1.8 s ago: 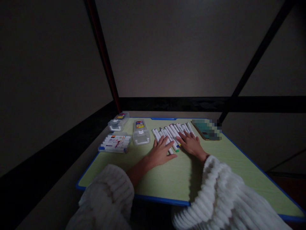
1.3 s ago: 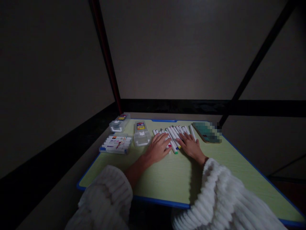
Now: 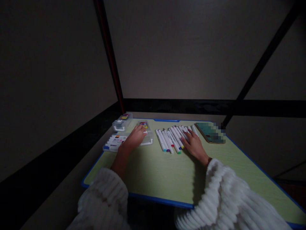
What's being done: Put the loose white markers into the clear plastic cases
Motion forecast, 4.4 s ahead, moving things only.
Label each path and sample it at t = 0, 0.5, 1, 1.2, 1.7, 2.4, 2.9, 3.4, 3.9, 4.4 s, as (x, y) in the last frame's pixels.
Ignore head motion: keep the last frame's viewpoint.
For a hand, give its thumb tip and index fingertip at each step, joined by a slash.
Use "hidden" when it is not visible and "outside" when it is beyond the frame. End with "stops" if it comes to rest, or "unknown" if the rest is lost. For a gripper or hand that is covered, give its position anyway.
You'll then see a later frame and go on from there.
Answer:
left hand: (146, 133)/(148, 133) (148, 131)/(147, 126) (148, 136)/(147, 131) (145, 140)/(145, 132) (145, 138)/(143, 133) (144, 138)/(142, 132) (144, 139)/(141, 132) (146, 139)/(144, 132) (150, 140)/(147, 129) (150, 139)/(148, 126)
right hand: (182, 138)/(183, 132) (182, 139)/(183, 132) (183, 139)/(183, 132) (183, 139)/(183, 132) (183, 139)/(182, 132) (182, 139)/(182, 133) (183, 139)/(182, 133) (171, 141)/(168, 134) (153, 139)/(151, 129) (155, 140)/(150, 130)

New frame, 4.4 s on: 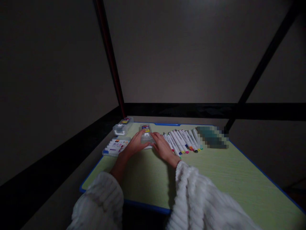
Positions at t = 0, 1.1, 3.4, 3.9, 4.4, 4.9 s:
clear plastic case base: (147, 141) (149, 142) (149, 143) (149, 144) (149, 145) (149, 147)
left hand: (149, 143)/(147, 130) (149, 135)/(149, 131) (147, 136)/(149, 134) (149, 141)/(148, 135) (147, 150)/(145, 133) (147, 159)/(142, 132)

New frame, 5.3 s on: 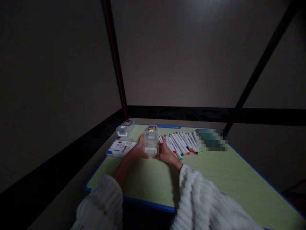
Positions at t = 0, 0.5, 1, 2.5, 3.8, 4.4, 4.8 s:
clear plastic case base: (151, 149) (150, 150) (149, 148) (144, 148) stops
left hand: (152, 148)/(148, 138) (150, 144)/(147, 138) (145, 139)/(139, 131) (159, 156)/(161, 153) (164, 158)/(166, 157) stops
right hand: (151, 157)/(159, 134) (150, 157)/(157, 135) (149, 159)/(156, 137) (177, 147)/(174, 141) (171, 147)/(168, 146) stops

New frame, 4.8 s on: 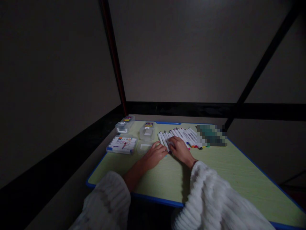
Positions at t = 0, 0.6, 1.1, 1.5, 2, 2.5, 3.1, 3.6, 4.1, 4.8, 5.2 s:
white marker with turquoise ends: (161, 142) (159, 144) (160, 144) (160, 144) (163, 146) (164, 146) (166, 147) (167, 147) (168, 143) (168, 140) (169, 137)
left hand: (166, 155)/(168, 154) (166, 156)/(167, 154) (166, 155)/(167, 155) (166, 156)/(167, 155) (168, 155)/(170, 153) (168, 153)/(171, 151) (169, 154)/(171, 153) (167, 151)/(171, 149) (166, 149)/(171, 146) stops
right hand: (171, 145)/(167, 143) (171, 146)/(167, 144) (170, 146)/(166, 145) (170, 147)/(166, 146) (170, 147)/(165, 146) (170, 148)/(162, 144) (169, 148)/(161, 140) (169, 147)/(162, 140) (170, 144)/(164, 138) (171, 143)/(165, 135) (172, 143)/(166, 133)

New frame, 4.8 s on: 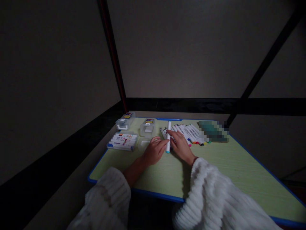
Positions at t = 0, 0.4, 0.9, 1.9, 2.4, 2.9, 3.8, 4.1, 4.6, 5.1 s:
white marker with turquoise ends: (169, 137) (169, 133) (171, 131) (171, 129) (171, 131) (170, 132) (169, 138) (171, 140) (166, 143) (165, 145)
right hand: (171, 139)/(165, 132) (172, 139)/(166, 130) (173, 139)/(168, 128) (171, 140)/(165, 133) (170, 141)/(164, 136) (170, 141)/(165, 138) (170, 144)/(163, 144) (170, 144)/(163, 144) (170, 146)/(163, 148) (170, 146)/(164, 150)

